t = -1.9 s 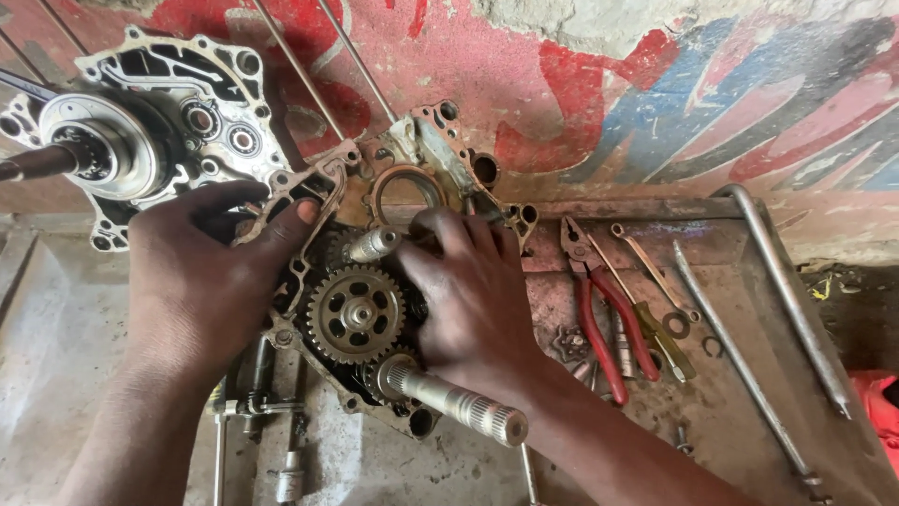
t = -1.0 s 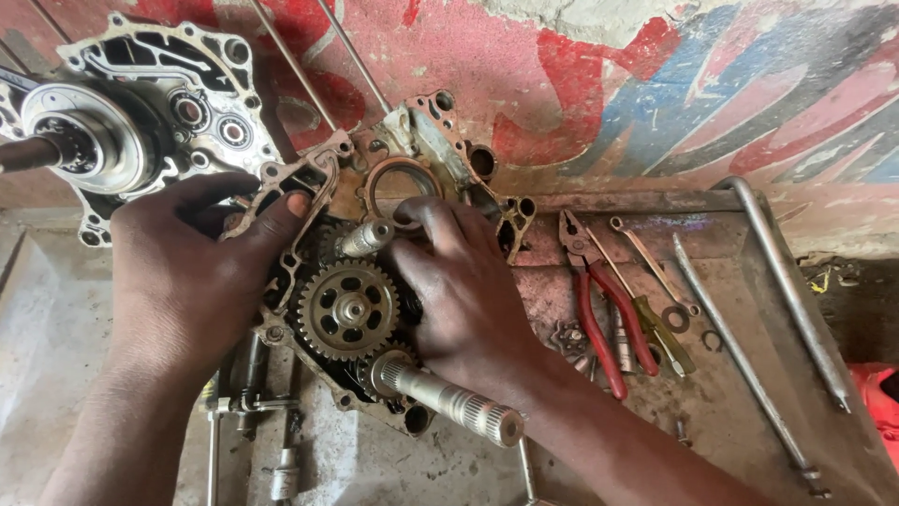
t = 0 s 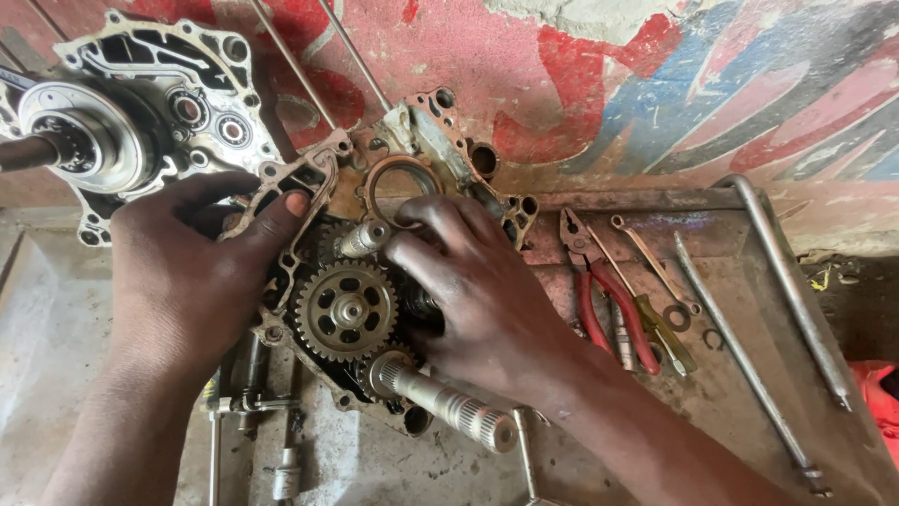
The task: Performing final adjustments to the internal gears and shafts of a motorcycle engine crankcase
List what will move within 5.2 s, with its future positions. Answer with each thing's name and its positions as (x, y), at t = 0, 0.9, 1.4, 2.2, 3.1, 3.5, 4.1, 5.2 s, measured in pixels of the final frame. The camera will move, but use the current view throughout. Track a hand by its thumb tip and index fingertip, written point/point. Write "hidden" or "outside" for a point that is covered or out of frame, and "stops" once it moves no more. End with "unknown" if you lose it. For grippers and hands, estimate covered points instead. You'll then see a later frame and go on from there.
right hand: (408, 331)/(379, 249) (418, 331)/(433, 264) (432, 312)/(400, 264) (422, 307)/(392, 265) (416, 319)/(395, 266) (414, 318)/(406, 278) (447, 294)/(395, 239) (434, 305)/(401, 254)

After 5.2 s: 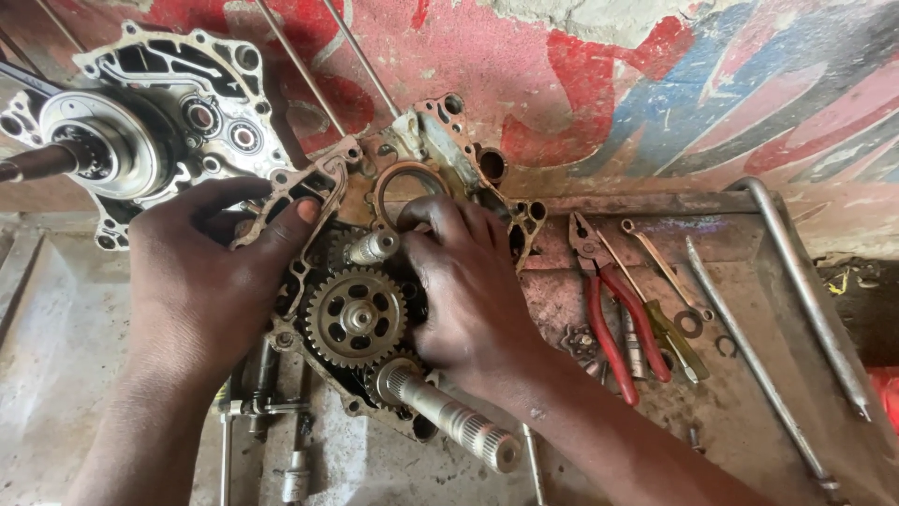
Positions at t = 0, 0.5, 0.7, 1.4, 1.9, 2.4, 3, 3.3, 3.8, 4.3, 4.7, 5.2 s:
crankcase half with gears and shafts: (403, 274) (403, 273) (403, 272) (401, 271) (402, 273) (401, 272) (402, 276) (395, 273) (418, 286) (427, 285) stops
left hand: (309, 205)/(272, 195) (310, 206)/(270, 192) (308, 205)/(269, 192) (307, 205)/(267, 189) (309, 204)/(272, 195) (308, 204)/(270, 192) (304, 205)/(272, 197) (295, 207)/(266, 188) (327, 217)/(292, 187) (341, 216)/(305, 192) (346, 217)/(305, 190) (352, 214)/(315, 198)
right hand: (441, 310)/(408, 258) (440, 314)/(396, 258) (440, 314)/(397, 260) (425, 323)/(410, 287) (421, 341)/(401, 259) (428, 336)/(406, 256) (436, 344)/(442, 279) (427, 349)/(443, 289) (438, 352)/(458, 302) (451, 353)/(464, 296) (479, 357)/(469, 299) (514, 319)/(471, 287)

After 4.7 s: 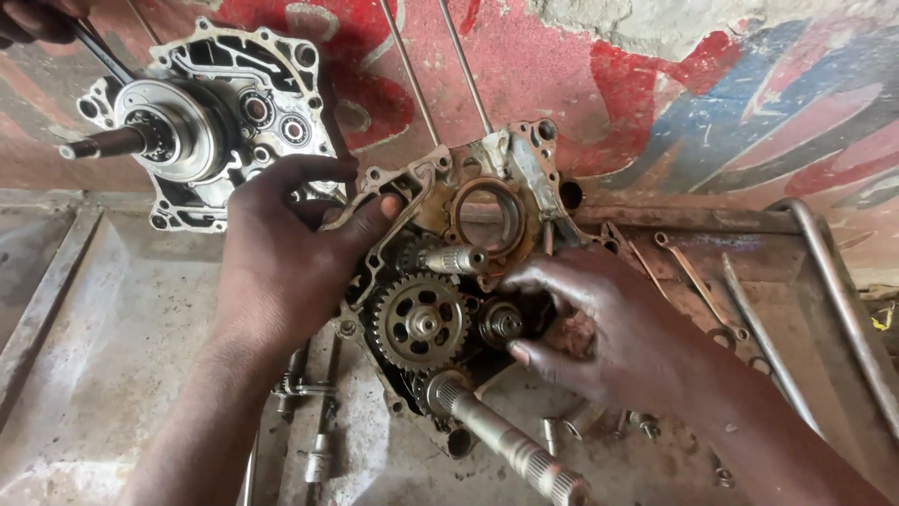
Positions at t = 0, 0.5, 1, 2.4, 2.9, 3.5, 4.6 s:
right hand: (512, 351)/(504, 294) (550, 315)/(507, 282) (541, 322)/(504, 280) (547, 257)/(537, 245) (641, 228)/(635, 213) (530, 294)/(562, 282) (488, 325)/(472, 298)

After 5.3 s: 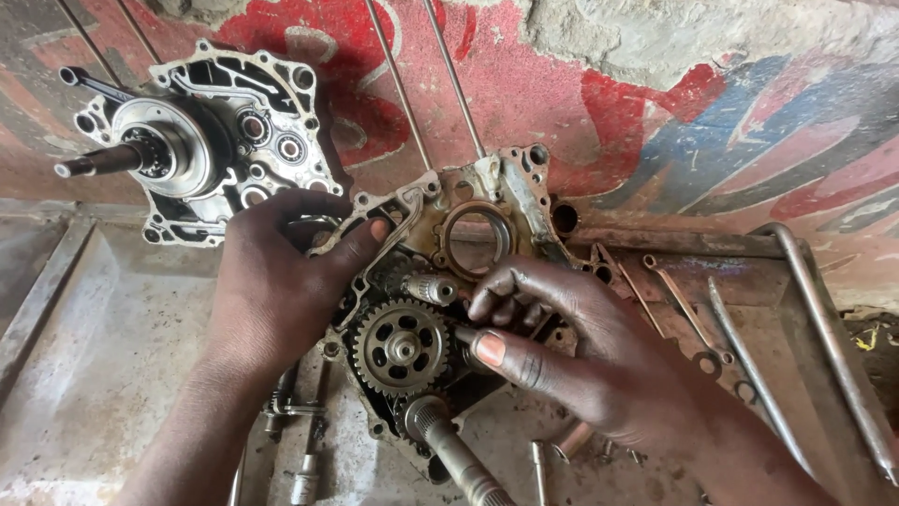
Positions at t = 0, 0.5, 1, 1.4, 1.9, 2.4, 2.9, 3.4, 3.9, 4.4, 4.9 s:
right hand: (481, 342)/(471, 329) (470, 343)/(466, 326) (463, 353)/(455, 334) (454, 350)/(474, 298) (454, 381)/(459, 293) (471, 341)/(459, 321) (469, 337)/(460, 318) (458, 360)/(453, 324) (493, 358)/(467, 297) (466, 367)/(448, 288) (471, 342)/(450, 324)

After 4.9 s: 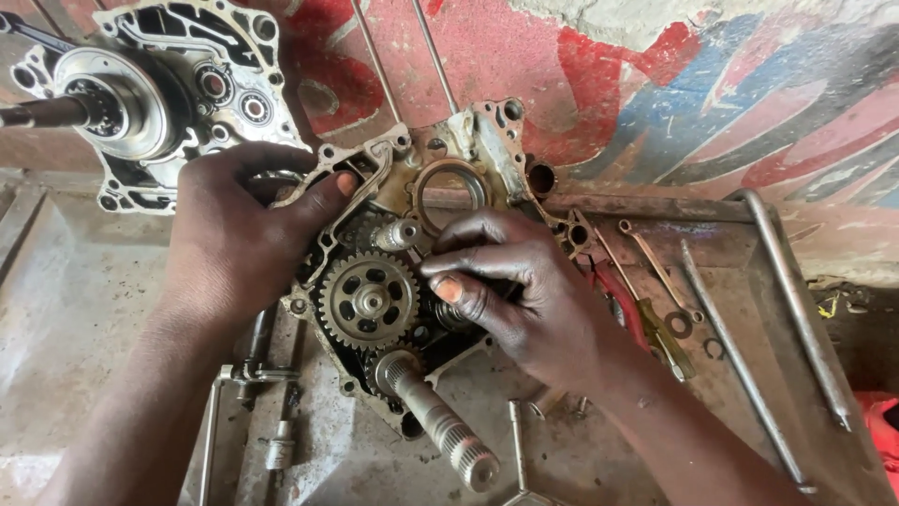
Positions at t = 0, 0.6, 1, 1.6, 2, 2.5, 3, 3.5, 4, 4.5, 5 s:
right hand: (438, 288)/(418, 273) (430, 284)/(435, 269) (438, 289)/(440, 261) (445, 287)/(445, 262) (460, 285)/(428, 257) (406, 321)/(427, 256) (436, 306)/(437, 257) (432, 308)/(428, 252) (435, 333)/(419, 261) (438, 325)/(444, 285) (428, 345)/(418, 270)

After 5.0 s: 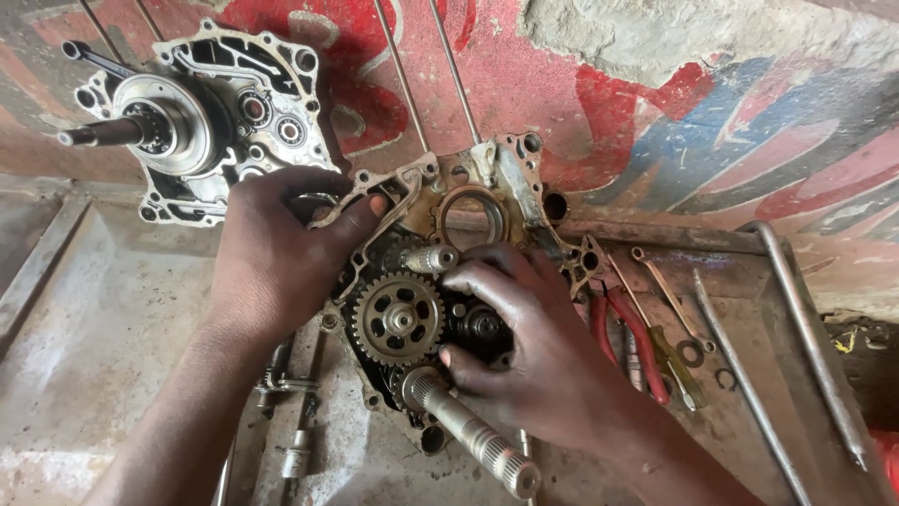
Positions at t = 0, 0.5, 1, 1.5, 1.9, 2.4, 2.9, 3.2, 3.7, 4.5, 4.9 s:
right hand: (446, 363)/(439, 290) (457, 308)/(452, 297) (470, 314)/(466, 290) (452, 309)/(457, 304) (450, 313)/(463, 311) (470, 291)/(458, 276) (448, 377)/(448, 290) (452, 354)/(453, 291) (444, 317)/(451, 300) (450, 335)/(450, 289) (480, 330)/(437, 260)

